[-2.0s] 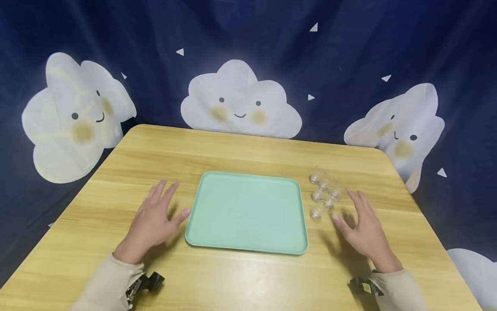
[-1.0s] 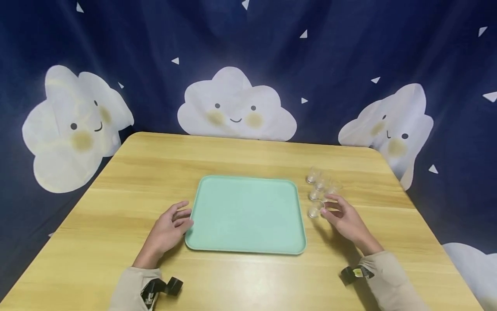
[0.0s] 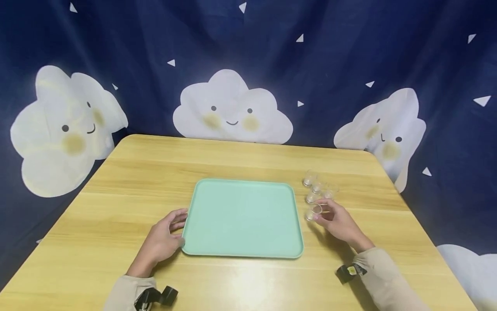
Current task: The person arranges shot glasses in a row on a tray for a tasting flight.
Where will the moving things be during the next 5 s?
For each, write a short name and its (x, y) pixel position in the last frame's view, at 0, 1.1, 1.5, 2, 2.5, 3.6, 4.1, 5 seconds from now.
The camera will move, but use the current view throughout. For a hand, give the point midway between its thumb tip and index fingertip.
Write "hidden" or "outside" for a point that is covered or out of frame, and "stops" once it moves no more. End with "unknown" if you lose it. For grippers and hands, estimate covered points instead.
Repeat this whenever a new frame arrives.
clear shot glass: (313, 213) (311, 206) (308, 203) (301, 200) (290, 198) (264, 195) (253, 193) (234, 197)
right hand: (313, 210) (312, 204) (307, 200) (299, 197) (288, 196) (261, 193) (250, 191) (230, 196)

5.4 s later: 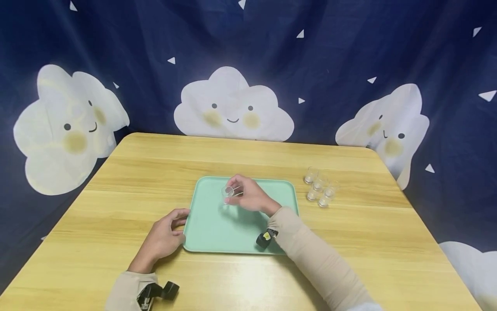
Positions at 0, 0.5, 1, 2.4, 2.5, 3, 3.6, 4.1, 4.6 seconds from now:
clear shot glass: (228, 196) (219, 198) (211, 202) (203, 200) (203, 199) (202, 201) stops
right hand: (224, 195) (215, 199) (208, 201) (198, 200) (198, 200) (197, 201) (207, 195) (226, 187) (249, 185)

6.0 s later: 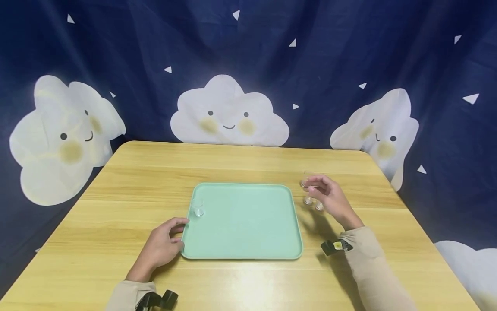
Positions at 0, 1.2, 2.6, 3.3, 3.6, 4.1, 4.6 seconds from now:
clear shot glass: (320, 206) (320, 206) (321, 203) (316, 202) (314, 203) (306, 203) (296, 202)
right hand: (308, 185) (332, 195) (322, 199) (317, 201) (314, 202) (305, 202) (295, 199)

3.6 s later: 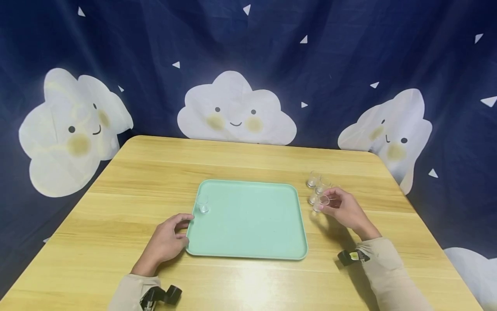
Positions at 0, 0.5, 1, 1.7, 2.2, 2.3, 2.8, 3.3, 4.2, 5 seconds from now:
clear shot glass: (321, 204) (313, 204) (303, 203) (289, 202) (276, 201) (273, 202) (260, 202) (246, 202) (230, 203) (220, 202)
right hand: (321, 203) (312, 203) (301, 200) (286, 199) (272, 199) (269, 201) (256, 200) (242, 199) (224, 201) (215, 201)

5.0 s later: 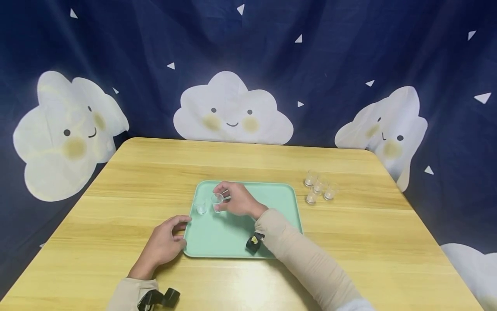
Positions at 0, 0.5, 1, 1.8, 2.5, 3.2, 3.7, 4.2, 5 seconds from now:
right hand: (212, 202) (212, 203) (216, 201) (250, 184) (294, 172) (324, 176) (323, 182) (317, 187) (310, 196)

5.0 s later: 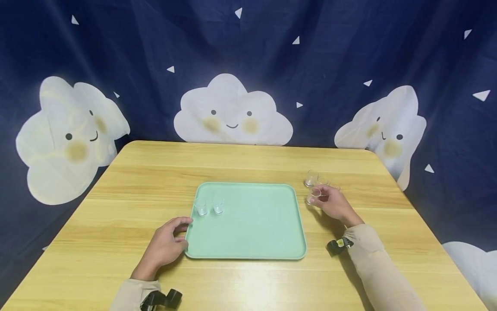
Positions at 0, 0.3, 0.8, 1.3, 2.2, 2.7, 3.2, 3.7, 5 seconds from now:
clear shot glass: (313, 197) (314, 197) (314, 195) (308, 194) (283, 197) (270, 197) (261, 198) (252, 200) (240, 203)
right hand: (310, 197) (312, 195) (311, 193) (305, 191) (279, 193) (266, 194) (256, 196) (247, 198) (235, 201)

